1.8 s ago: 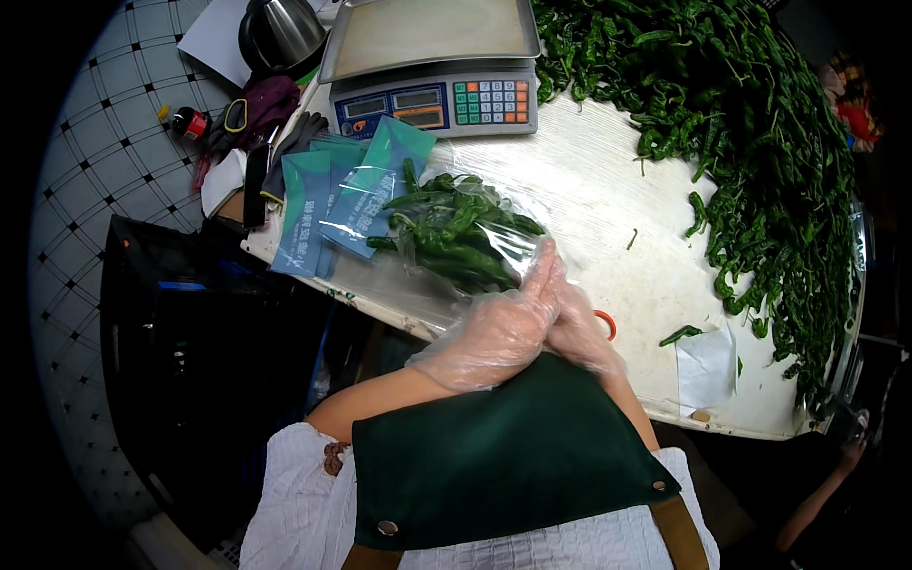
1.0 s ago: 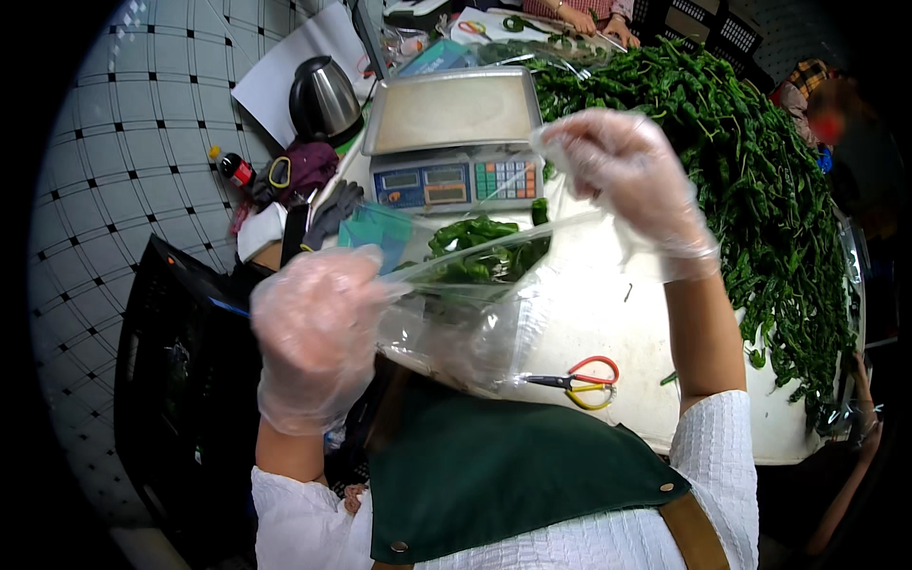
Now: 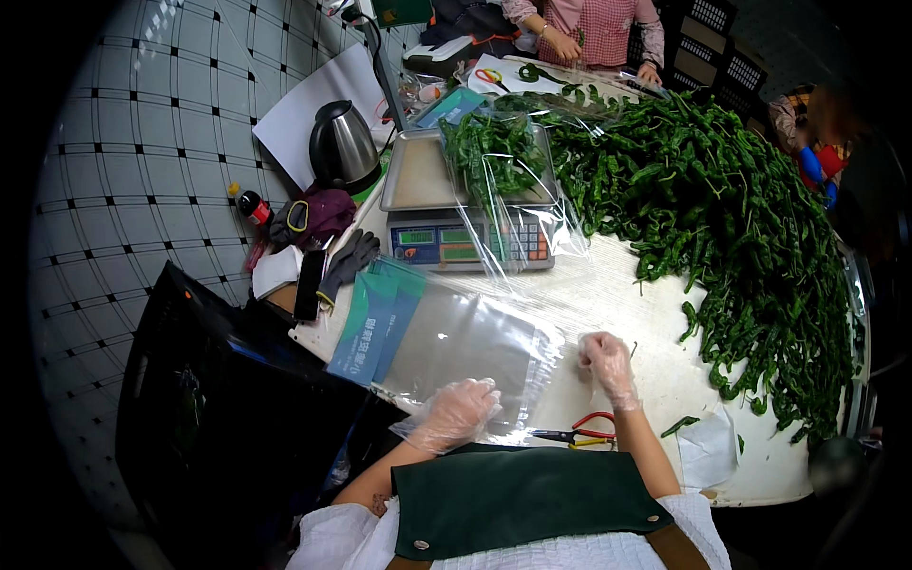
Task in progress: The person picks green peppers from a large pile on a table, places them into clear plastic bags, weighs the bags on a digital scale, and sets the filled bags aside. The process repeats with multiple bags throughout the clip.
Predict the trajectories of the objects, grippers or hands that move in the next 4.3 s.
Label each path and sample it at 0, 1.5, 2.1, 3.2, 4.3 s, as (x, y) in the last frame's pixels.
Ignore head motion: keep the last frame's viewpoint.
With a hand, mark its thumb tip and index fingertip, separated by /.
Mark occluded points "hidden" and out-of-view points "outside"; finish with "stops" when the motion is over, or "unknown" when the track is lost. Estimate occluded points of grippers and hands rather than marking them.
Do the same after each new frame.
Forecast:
clear plastic bag filled with green peppers: (502, 178) (502, 178) (503, 181) (503, 178) (592, 126)
left hand: (494, 405)/(498, 394) (489, 313)/(464, 269) (504, 336)/(502, 298) (509, 310)/(506, 264) (548, 141)/(554, 121)
right hand: (587, 337)/(584, 339) (563, 334)/(556, 318) (525, 316)/(517, 294) (480, 232)/(496, 241) (579, 364)/(563, 360)

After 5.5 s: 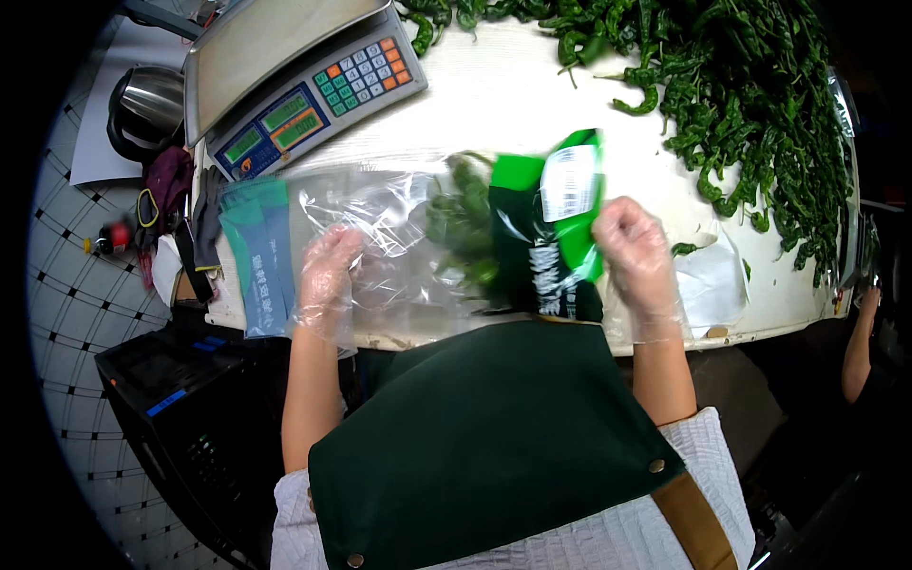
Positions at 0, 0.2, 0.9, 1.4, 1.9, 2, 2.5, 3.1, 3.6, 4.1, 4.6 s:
clear plastic bag filled with green peppers: (470, 235) (462, 236) (470, 229) (467, 225) (508, 209) (502, 209) (527, 138) (520, 128) (533, 130) (537, 178) (517, 144)
left hand: (358, 230)/(360, 233) (350, 228)/(354, 233) (353, 233)/(357, 234) (353, 228)/(357, 228) (336, 272)/(333, 263) (320, 259)/(321, 249) (438, 330)/(432, 330) (447, 221)/(441, 228) (431, 200)/(433, 214) (306, 81)/(332, 96) (443, 272)/(441, 275)
right hand: (594, 206)/(594, 217) (602, 200)/(602, 211) (598, 185)/(587, 198) (594, 188)/(585, 187) (636, 202)/(622, 198) (631, 205)/(615, 203) (610, 50)/(618, 37) (591, 230)/(586, 241) (632, 204)/(622, 219) (758, 127)/(740, 139) (597, 258)/(600, 263)

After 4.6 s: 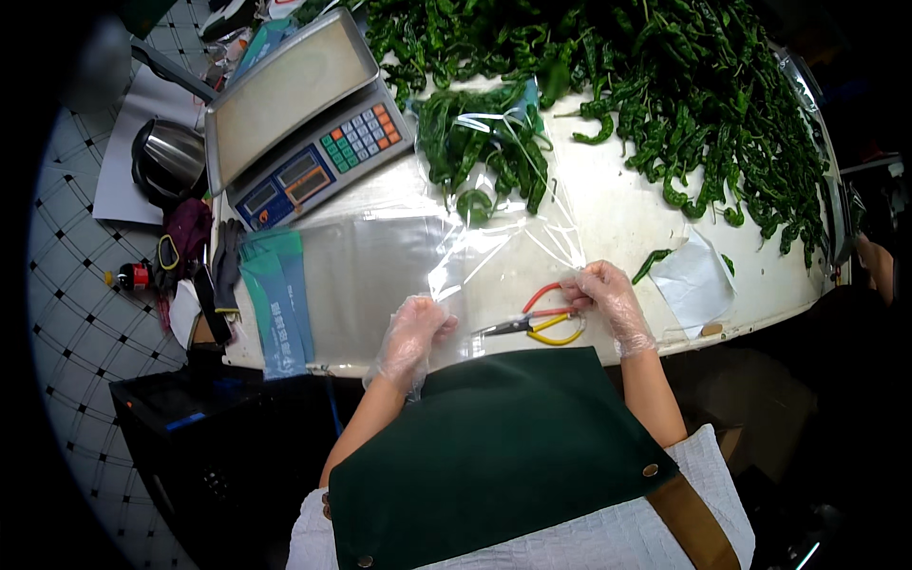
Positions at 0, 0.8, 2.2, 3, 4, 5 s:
clear plastic bag filled with green peppers: (489, 182) (491, 183) (487, 166) (477, 156) (475, 151) (190, 415)
left hand: (441, 305)/(440, 309) (453, 341)/(452, 338) (439, 282)/(462, 262) (409, 164)/(410, 183) (440, 138)/(444, 145) (209, 484)/(201, 447)
right hand: (578, 275)/(583, 280) (467, 338)/(457, 329) (582, 264)/(554, 249) (544, 143)/(554, 166) (498, 157)/(525, 128) (343, 284)/(310, 301)

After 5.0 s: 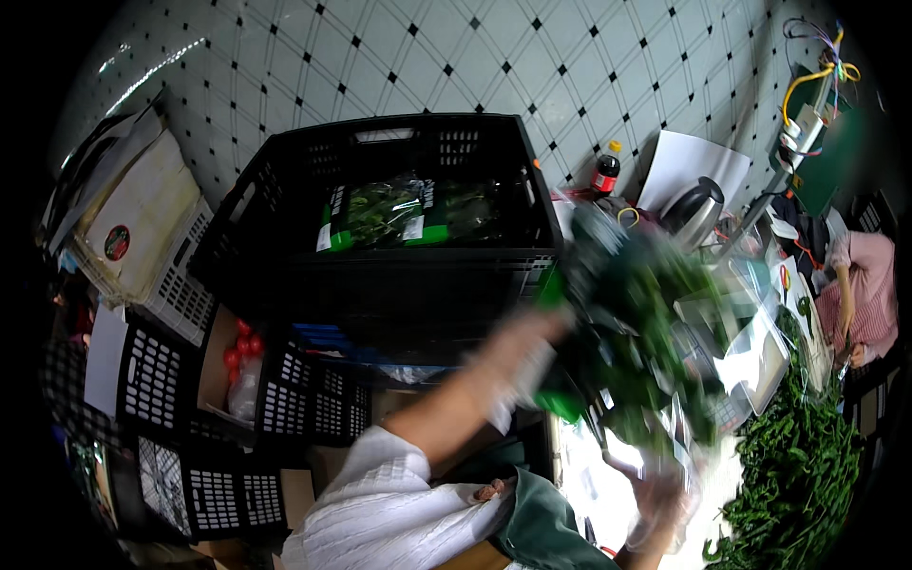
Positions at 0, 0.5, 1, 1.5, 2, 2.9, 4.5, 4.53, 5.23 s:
clear plastic bag filled with green peppers: (638, 335) (324, 199) hidden hidden hidden hidden hidden hidden hidden
clear plastic bag with teal header: (612, 414) (612, 414) (612, 414) (610, 418) (607, 415) (597, 405) stops
left hand: (555, 317)/(558, 294) (267, 136)/(247, 129) (614, 465)/(616, 456) (605, 483)/(604, 473) (619, 451)/(614, 451) (618, 466)/(622, 463) (609, 466)/(615, 464) stops
right hand: (700, 463)/(663, 421) (662, 501)/(645, 483) (663, 539)/(655, 532) (645, 513)/(625, 510) (631, 492)/(615, 486) (777, 502)/(775, 523) (816, 522)/(815, 521) (821, 522)/(820, 524) (748, 529)/(761, 517)

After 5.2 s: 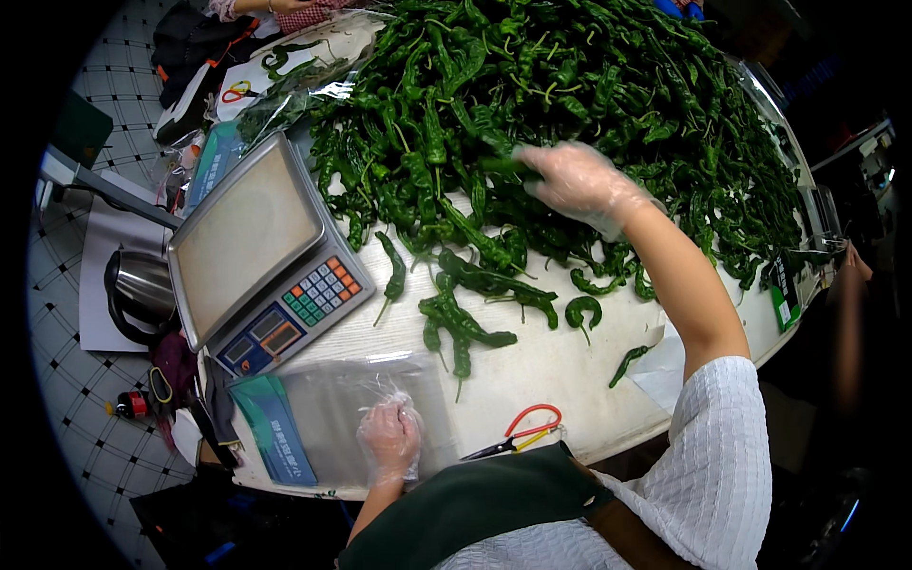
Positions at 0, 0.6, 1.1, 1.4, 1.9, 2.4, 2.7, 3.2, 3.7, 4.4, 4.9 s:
handful of long green peppers: hidden hidden hidden hidden (506, 202) (487, 341) (459, 383) (470, 354) (521, 321) hidden hidden
slender green pepper: hidden hidden hidden hidden hidden hidden hidden hidden hidden (619, 378) (421, 460)
curved wrinkled green pepper: hidden hidden hidden hidden hidden hidden hidden hidden hidden (579, 394) (582, 420)
left hand: (402, 416)/(401, 406) (349, 441)/(349, 432) (372, 462)/(377, 452) (358, 450)/(358, 438) (364, 448)/(352, 423) (386, 436)/(379, 411) (383, 434)/(363, 401) (391, 431)/(365, 396) (381, 442)/(366, 398) (382, 437)/(369, 397) (399, 458)/(380, 415)
right hand: (534, 188)/(521, 158) (660, 245)/(656, 240) (580, 248)/(598, 191) (562, 228)/(613, 168) (527, 234)/(532, 166) (515, 405)/(497, 302) (505, 435)/(462, 348) (504, 401)/(489, 341) (549, 356)/(538, 347) (606, 400)/(613, 388) (451, 461)/(442, 452)

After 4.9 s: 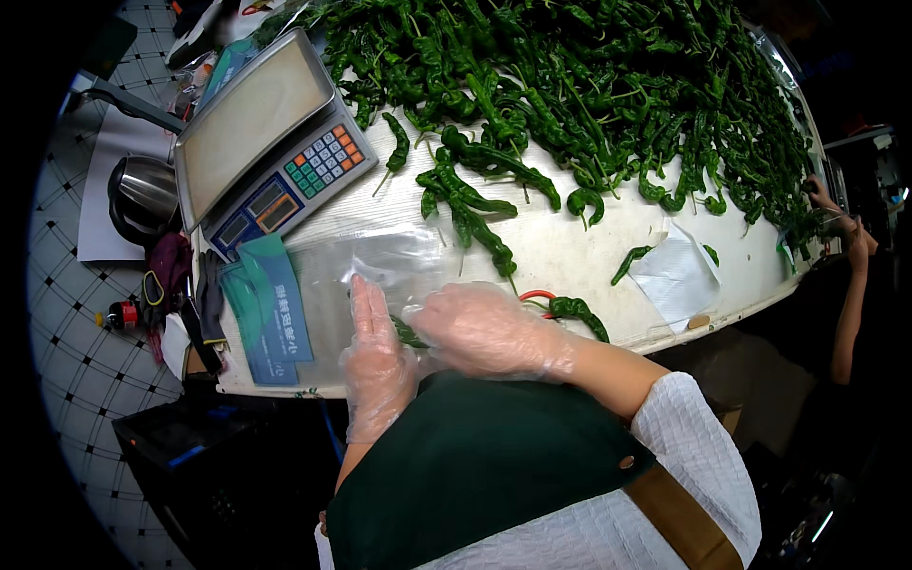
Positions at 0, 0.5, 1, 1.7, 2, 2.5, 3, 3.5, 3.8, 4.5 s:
slender green pepper: (409, 335) (364, 309) (364, 309) hidden hidden hidden hidden hidden hidden hidden
long twisted green pepper: (510, 167) (510, 167) (496, 159) (342, 318) (340, 326) (340, 326) (340, 326) hidden hidden hidden
small bunch of green peppers: (459, 195) (459, 195) (459, 195) (459, 195) (454, 198) (450, 199) (528, 274) (322, 321) stops
curled green peppers: hidden hidden hidden hidden hidden hidden (431, 187) (431, 187) (438, 182) (352, 264)
left hand: (386, 342)/(370, 288) (388, 331)/(376, 278) (385, 329)/(373, 274) (400, 338)/(385, 281) (413, 343)/(401, 284) (409, 344)/(396, 288) (416, 340)/(398, 284) (403, 349)/(392, 291) (403, 341)/(391, 284) (399, 344)/(386, 273)
right hand: (442, 341)/(432, 329) (493, 264)/(502, 242) (524, 175)/(519, 147) (407, 312)/(391, 294) (482, 210)/(481, 188) (469, 222)/(474, 183) (543, 300)/(532, 271) (427, 301)/(423, 297) (436, 182)/(418, 168) (378, 288)/(371, 250)

